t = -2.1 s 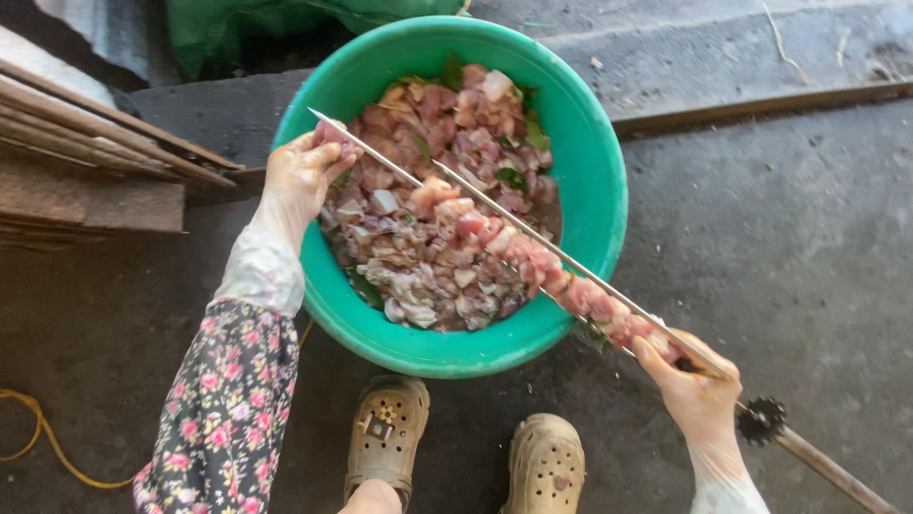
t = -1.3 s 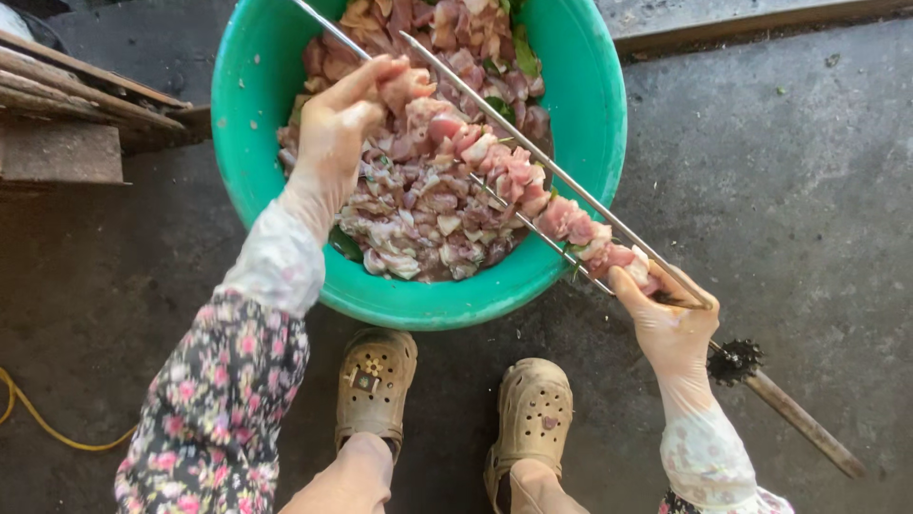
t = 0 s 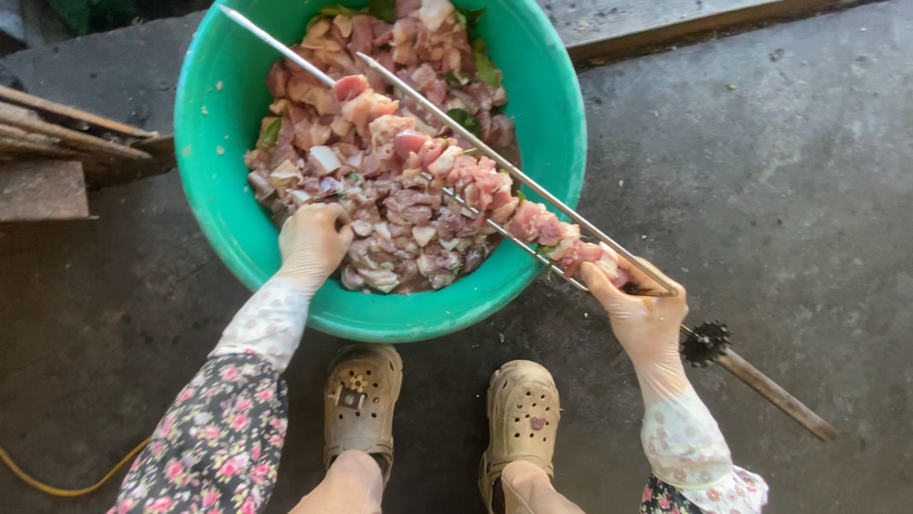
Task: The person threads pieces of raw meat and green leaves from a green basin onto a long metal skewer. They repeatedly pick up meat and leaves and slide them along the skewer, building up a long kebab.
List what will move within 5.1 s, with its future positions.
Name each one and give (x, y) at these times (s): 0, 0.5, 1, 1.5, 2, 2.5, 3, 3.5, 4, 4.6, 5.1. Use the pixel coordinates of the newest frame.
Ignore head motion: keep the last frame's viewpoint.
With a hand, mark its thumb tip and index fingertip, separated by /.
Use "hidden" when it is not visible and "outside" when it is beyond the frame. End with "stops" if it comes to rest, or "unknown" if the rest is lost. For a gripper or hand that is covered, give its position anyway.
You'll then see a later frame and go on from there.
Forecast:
long pronged metal skewer with meat: (525, 220) (531, 226) (532, 236) (529, 238) (531, 231) (535, 229) (534, 234) (534, 235) (535, 236) (523, 243) (507, 221)
reddish meat chunk: (349, 87) (345, 102) (344, 135) (339, 135) (347, 114) (351, 117) (347, 130) (345, 125) (346, 126) (335, 129) hidden
pale fatty meat chunk: hidden (314, 178) (185, 61) (210, 59) (278, 88) (283, 81) (230, 69) (213, 52) (226, 61) (229, 66) (340, 88)
left hand: (355, 229)/(346, 223) (318, 190)/(329, 185) (186, 71)/(205, 68) (201, 57)/(227, 68) (291, 107)/(246, 47) (231, 76)/(233, 64) (203, 58)/(197, 40) (150, 32)/(156, 24) (181, 47)/(188, 33) (194, 37)/(207, 39) (317, 63)/(335, 94)
right hand: (590, 270)/(605, 249) (595, 272)/(607, 250) (601, 279)/(613, 257) (596, 282)/(607, 260) (593, 277)/(607, 254) (600, 275)/(611, 252) (601, 278)/(611, 256) (597, 282)/(607, 259) (596, 280)/(606, 262) (584, 289)/(596, 266) (569, 272)/(579, 259)

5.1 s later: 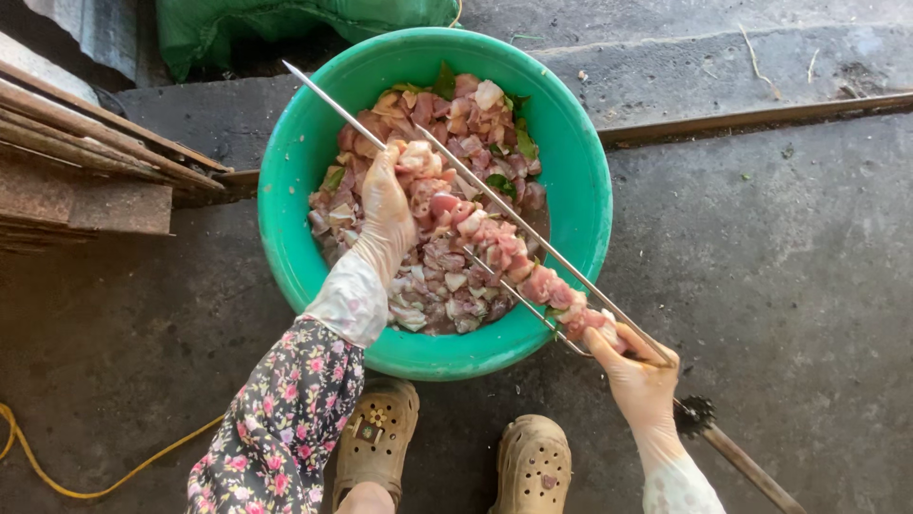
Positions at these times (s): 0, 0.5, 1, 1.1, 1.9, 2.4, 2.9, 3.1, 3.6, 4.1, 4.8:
long pronged metal skewer with meat: (538, 283) (491, 260) (517, 204) (521, 197) (519, 193) (482, 227) (475, 241) (460, 259) (466, 260) stops
pale fatty meat chunk: (409, 154) (357, 118) (396, 62) (404, 47) (386, 58) (347, 111) (333, 128) (322, 171) (316, 176) (324, 172) (321, 167)
left hand: (394, 133)/(404, 159) (391, 133)/(384, 129) (360, 171)/(329, 174) (390, 208)/(372, 201) (443, 222)/(426, 223) (392, 310)/(385, 290) (422, 311)/(423, 292) (369, 299)/(378, 277) (481, 313)/(482, 304) (434, 295)/(432, 281) (355, 259)/(356, 253)
right hand: (593, 337)/(603, 326) (546, 311)/(544, 306) (568, 261)/(570, 254) (575, 254)/(576, 248) (593, 234)/(584, 233) (564, 262)/(559, 262) (542, 288)/(530, 284) (535, 296)/(524, 282) (546, 287)/(537, 274) stops

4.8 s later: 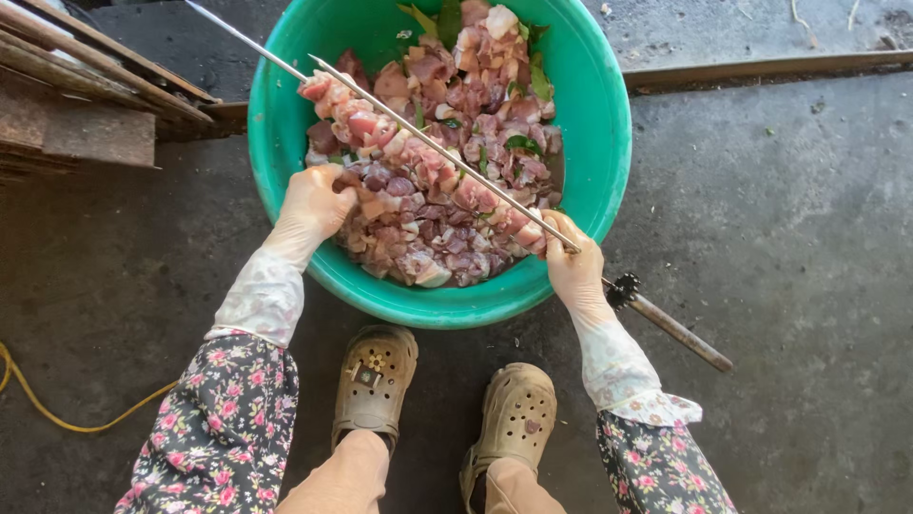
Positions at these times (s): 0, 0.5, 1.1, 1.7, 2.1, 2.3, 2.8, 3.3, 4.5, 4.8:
pink and white meat chunk: hidden (321, 130) (309, 70) (315, 76) (316, 76) (314, 77) (319, 85) hidden (483, 199) (476, 205)
pink marbled meat chunk: hidden hidden hidden hidden hidden hidden hidden hidden (289, 65) (306, 74)
left hand: (353, 192)/(355, 186) (317, 118)/(312, 94) (306, 51)/(301, 24) (315, 95)/(287, 26) (305, 55)/(321, 65) (311, 60)/(315, 69) (312, 70)/(320, 82) (354, 90)/(366, 95) (302, 79)/(300, 56) (309, 90)/(310, 57)
right hand: (550, 223)/(539, 214) (549, 218)/(538, 210) (513, 238)/(527, 215) (515, 240)/(527, 217) (514, 239)/(527, 217) (512, 240)/(526, 219) (508, 244)/(527, 228) (502, 233)/(519, 221) (509, 237)/(521, 214) (507, 246)/(521, 233)

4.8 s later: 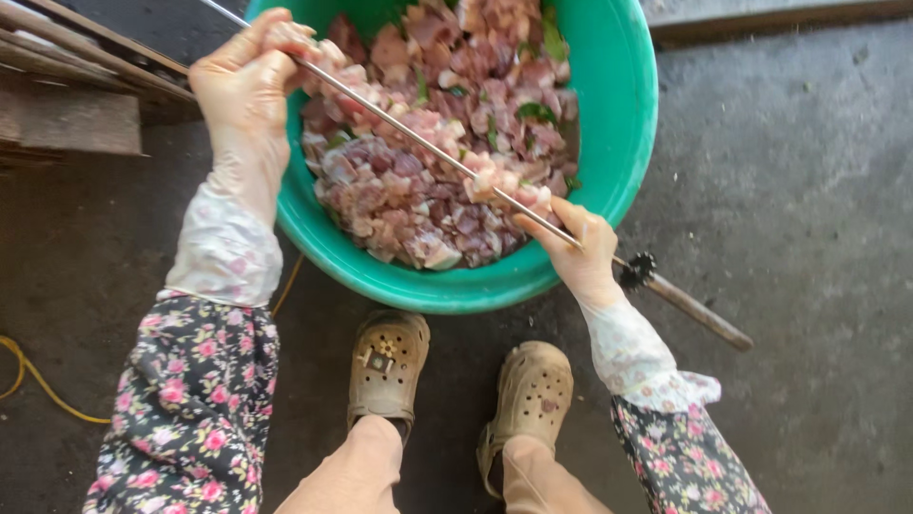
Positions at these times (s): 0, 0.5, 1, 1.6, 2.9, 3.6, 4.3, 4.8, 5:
pink marbled meat chunk: (290, 39) (461, 150) (463, 156) (465, 154) (468, 156) (470, 157) (470, 152) (490, 166) (492, 166)
green leaf: hidden (345, 141) (345, 141) (345, 141) (309, 89) (291, 38) (406, 105) hidden hidden
pink meat chunk: hidden hidden hidden hidden (325, 86) (302, 27) (401, 88) (459, 145) (460, 141)
left hand: (294, 57)/(291, 18) (347, 188)/(356, 184) (310, 154)/(307, 147) (336, 148)/(334, 138) (328, 101)/(318, 84) (307, 59)/(304, 15) (394, 113)/(405, 70) (419, 177)/(411, 100) (419, 131)/(424, 103)

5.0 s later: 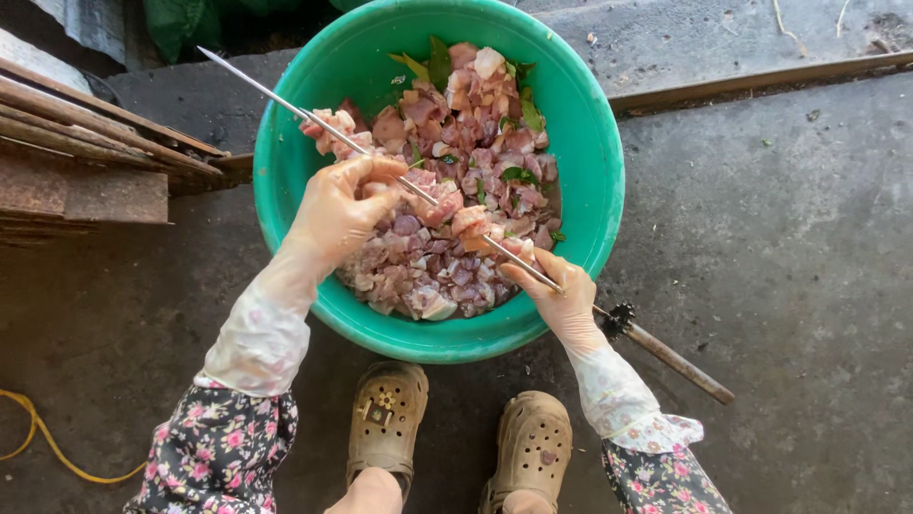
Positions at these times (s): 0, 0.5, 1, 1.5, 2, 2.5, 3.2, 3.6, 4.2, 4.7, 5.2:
pink meat chunk: (439, 203) (440, 204) (442, 203) (408, 178) (376, 159) (366, 159) (402, 161) (434, 188) (429, 186) (431, 187) (433, 193)
dark pink meat chunk: hidden hidden hidden hidden hidden hidden hidden hidden (362, 211) (328, 164) (297, 100)
left hand: (399, 196)/(403, 172) (388, 190)/(390, 161) (402, 203)/(409, 200) (336, 138)/(343, 135) (293, 110)/(305, 111) (319, 116)/(319, 120) (332, 110)/(354, 120) (382, 205)/(389, 208) (367, 212)/(372, 207) (335, 167)/(336, 163) (297, 86)/(288, 67)

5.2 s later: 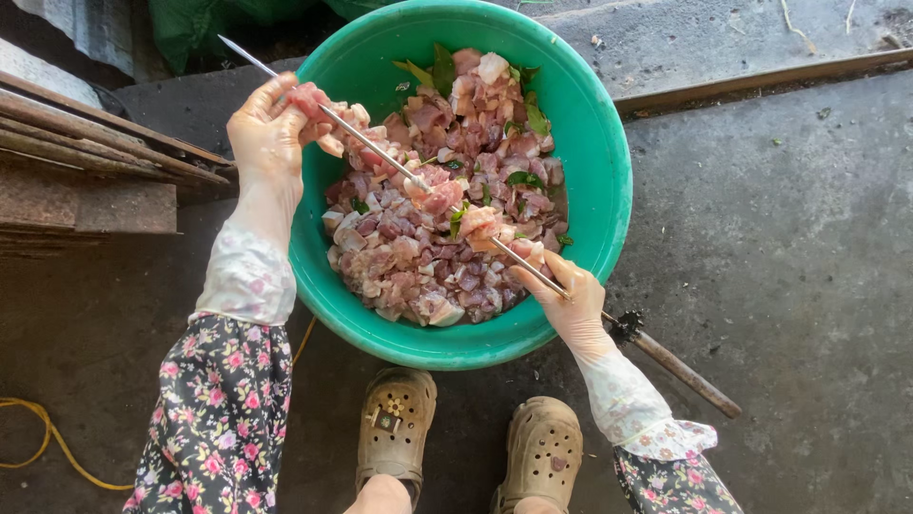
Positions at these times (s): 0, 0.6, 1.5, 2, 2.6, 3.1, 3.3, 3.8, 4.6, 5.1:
dark pink meat chunk: (308, 106) (334, 123) (386, 153) (374, 155) (406, 158) (412, 168) (411, 172) (416, 171) (426, 176) (428, 175)
small pink meat chunk: hidden hidden hidden hidden hidden hidden (390, 257) (393, 255) (320, 80) (424, 152)
left hand: (308, 92)/(299, 73) (330, 110)/(340, 104) (329, 140)/(337, 132) (309, 86)/(316, 73) (396, 135)/(412, 103) (397, 274)/(393, 270) (389, 264)/(394, 253) (402, 268)/(398, 262) (328, 98)/(325, 71) (412, 156)/(422, 129)
right hand: (513, 272)/(525, 250) (513, 273)/(534, 269) (512, 270)/(523, 254) (512, 272)/(527, 266) (513, 270)/(522, 249) (511, 271)/(521, 248) (510, 274)/(523, 253) (514, 275)/(526, 249) (516, 273)/(528, 249) (512, 270)/(521, 251)

